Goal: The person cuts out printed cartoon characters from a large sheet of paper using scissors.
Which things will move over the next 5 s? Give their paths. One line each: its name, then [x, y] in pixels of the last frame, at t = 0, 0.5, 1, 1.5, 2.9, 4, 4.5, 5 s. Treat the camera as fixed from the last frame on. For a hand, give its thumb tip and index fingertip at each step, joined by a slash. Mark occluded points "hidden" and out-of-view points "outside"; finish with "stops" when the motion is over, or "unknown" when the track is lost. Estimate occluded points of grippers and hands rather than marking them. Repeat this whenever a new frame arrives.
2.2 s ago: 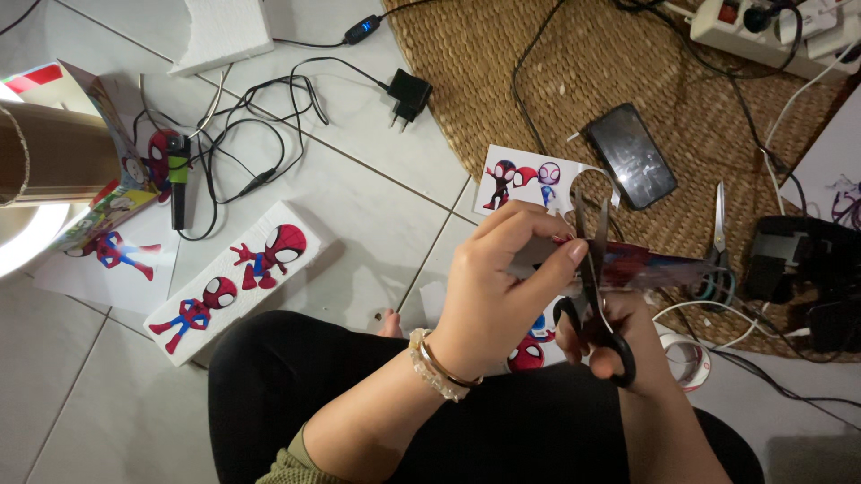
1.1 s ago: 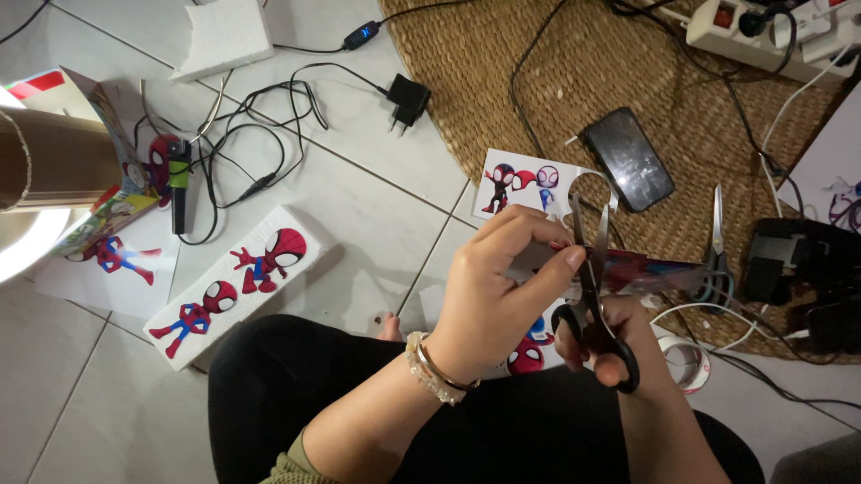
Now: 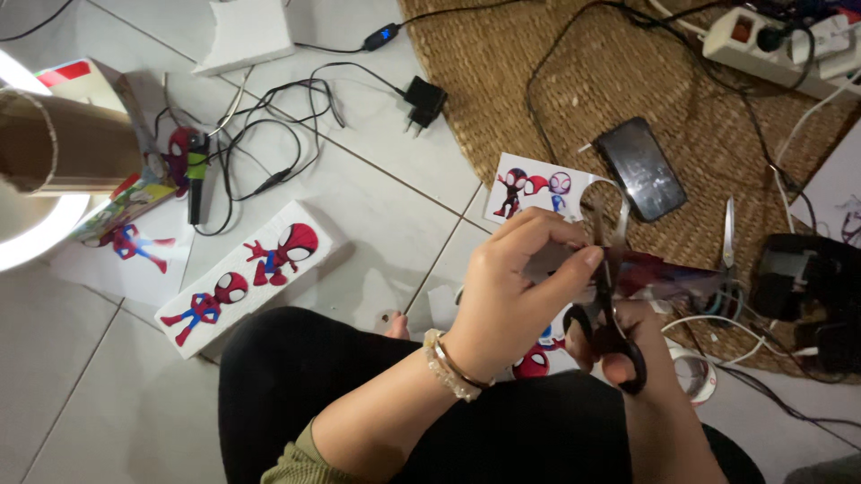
black-handled scissors: [605, 296] [620, 346] [764, 467] outside outside outside outside outside
Spider-Man logo paper printout: [646, 276] [670, 327] outside outside [546, 461] outside outside outside
left hand: [590, 253]/[585, 252] [600, 267]/[596, 255] [569, 426]/[556, 417] outside/[460, 482] outside/[466, 478] outside outside outside
right hand: [615, 371]/[590, 362] [625, 414]/[569, 348] [702, 406]/[677, 361] outside outside outside outside outside

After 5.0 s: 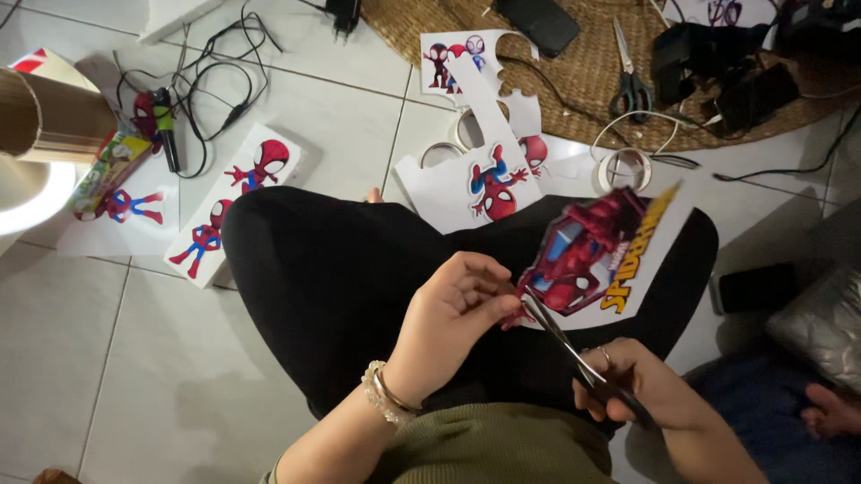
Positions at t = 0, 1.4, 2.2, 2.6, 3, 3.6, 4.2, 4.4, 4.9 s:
black-handled scissors: [576, 358] [549, 354] [680, 177] [697, 123] [678, 122] stops
Spider-Man logo paper printout: [599, 262] [598, 286] [448, 131] [350, 69] [373, 55] [384, 123] [374, 124] [374, 114] [375, 98]
left hand: [516, 303]/[507, 276] [506, 316]/[486, 276] [382, 87]/[379, 69] [321, 50]/[321, 42] [327, 43]/[317, 27] [345, 102]/[340, 84] [333, 107]/[323, 82] [333, 100]/[308, 69] [336, 92]/[303, 60]
right hand: [618, 410]/[582, 406] [575, 410]/[548, 405] [651, 199]/[648, 203] [682, 118]/[668, 132] [662, 124]/[651, 135] [656, 123]/[647, 139] stops

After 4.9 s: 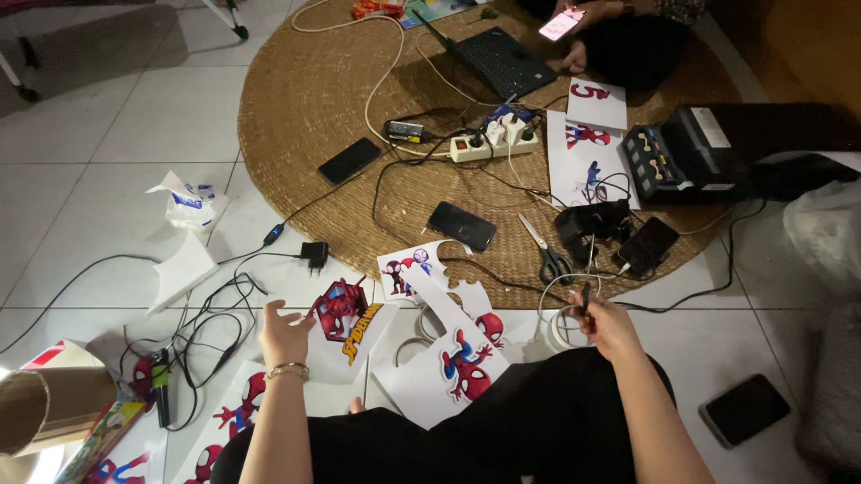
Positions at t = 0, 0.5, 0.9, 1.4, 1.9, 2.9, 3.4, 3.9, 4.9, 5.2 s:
black-handled scissors: [587, 289] [615, 278] [616, 281] [611, 280] [608, 286] [609, 285] [605, 287] [602, 288] outside [804, 228]
Spider-Man logo paper printout: [347, 320] [348, 319] [349, 317] [349, 316] [349, 320] [348, 321] [345, 321] [340, 317] [329, 312] [355, 241]
left hand: [313, 324]/[285, 306] [311, 323]/[287, 307] [311, 323]/[288, 304] [310, 320]/[288, 303] [308, 319]/[289, 307] [305, 328]/[287, 312] [303, 328]/[291, 328] [295, 329]/[288, 322] [287, 313]/[282, 310] [319, 259]/[308, 250]
right hand: [573, 293]/[574, 304] [603, 282]/[599, 293] [604, 283]/[602, 289] [597, 284]/[595, 294] [599, 287]/[596, 296] [598, 286]/[593, 295] [595, 286]/[591, 297] [590, 289]/[588, 299] outside [780, 236]/[776, 236]

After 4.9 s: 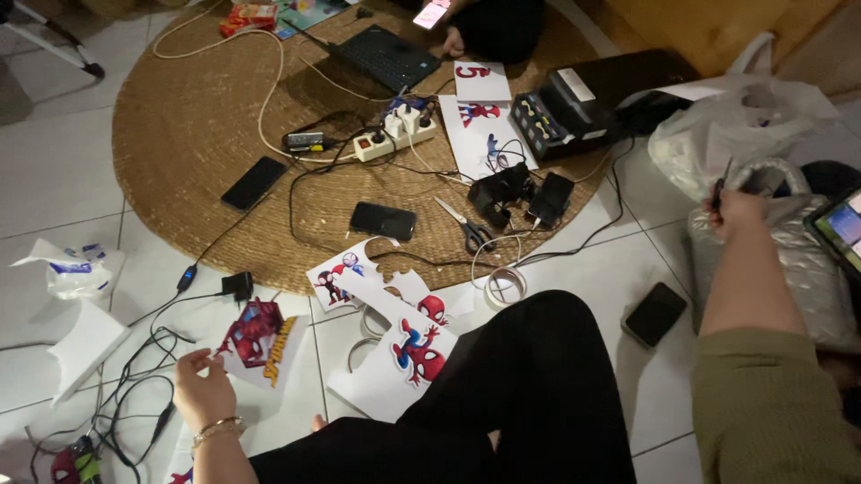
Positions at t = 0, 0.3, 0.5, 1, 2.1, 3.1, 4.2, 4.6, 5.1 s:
black-handled scissors: [720, 188] [655, 154] [521, 166] [489, 210] [446, 242] [408, 268] [454, 213] [463, 230] [452, 224]
Spider-Man logo paper printout: [262, 342] [267, 262] [349, 224] [395, 256] [389, 282] [387, 295] [379, 243] [367, 243] [360, 235]
left hand: [214, 356]/[209, 355] [232, 290]/[216, 283] [284, 258]/[269, 248] [319, 254]/[314, 246] [360, 257]/[361, 248] [378, 274]/[370, 262] [385, 274]/[365, 265] [358, 267]/[305, 254] [346, 264]/[308, 257]
right hand: [720, 196]/[715, 191] [640, 164]/[637, 165] [506, 172]/[512, 178] [457, 247]/[465, 236] [403, 279]/[420, 267] [392, 282]/[401, 272] [418, 230]/[427, 231] [427, 254]/[440, 242] [416, 245]/[430, 237]

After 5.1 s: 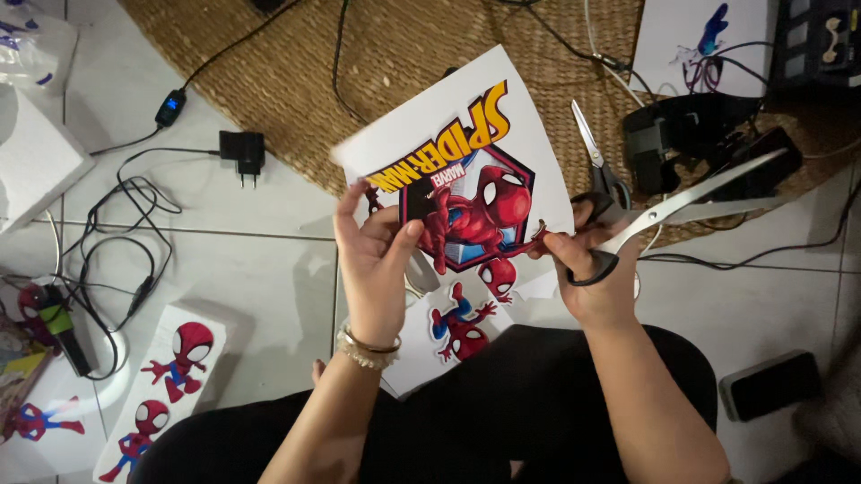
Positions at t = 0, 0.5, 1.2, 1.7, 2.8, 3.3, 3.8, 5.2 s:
black-handled scissors: [632, 229] [623, 210] [573, 200] [566, 200] [577, 179] [615, 168] [598, 173] [480, 286]
Spider-Man logo paper printout: [457, 175] [453, 186] [479, 164] [489, 141] [481, 156] [523, 123] [506, 133] [405, 135]
left hand: [419, 226]/[358, 182] [434, 236]/[388, 187] [441, 231]/[414, 199] [457, 234]/[430, 203] [453, 242]/[416, 199] unknown
right hand: [547, 233]/[574, 223] [545, 229]/[566, 217] [501, 235]/[524, 203] [506, 231]/[531, 216] [515, 220]/[536, 195] [553, 185]/[572, 172] [533, 194]/[557, 178] [476, 335]/[491, 319]

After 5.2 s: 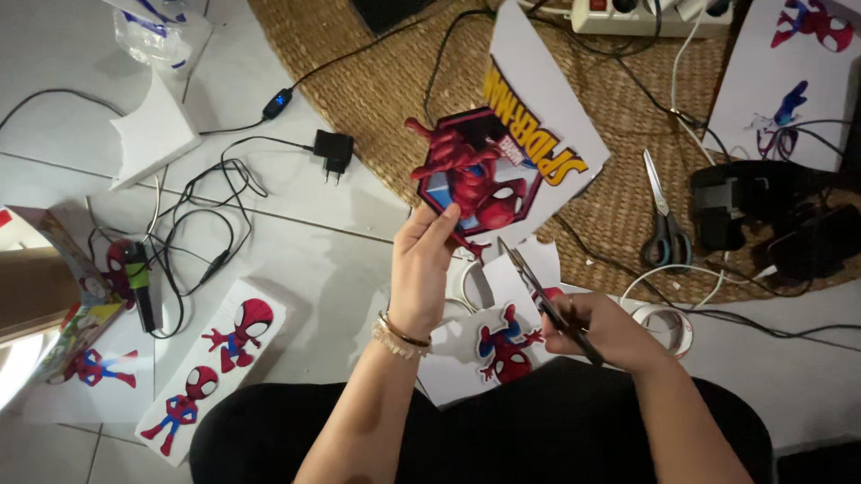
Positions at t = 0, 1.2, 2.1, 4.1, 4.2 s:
black-handled scissors: [545, 301] [569, 250] [584, 204] hidden hidden
Spider-Man logo paper printout: [509, 151] [417, 147] [420, 146] [370, 150] [363, 182]
left hand: [450, 210]/[460, 197] [390, 185]/[394, 195] [407, 194]/[403, 196] [379, 192]/[371, 184] [376, 220]/[366, 227]
right hand: [536, 347]/[550, 335] [568, 285]/[552, 272] [582, 240]/[577, 247] unknown

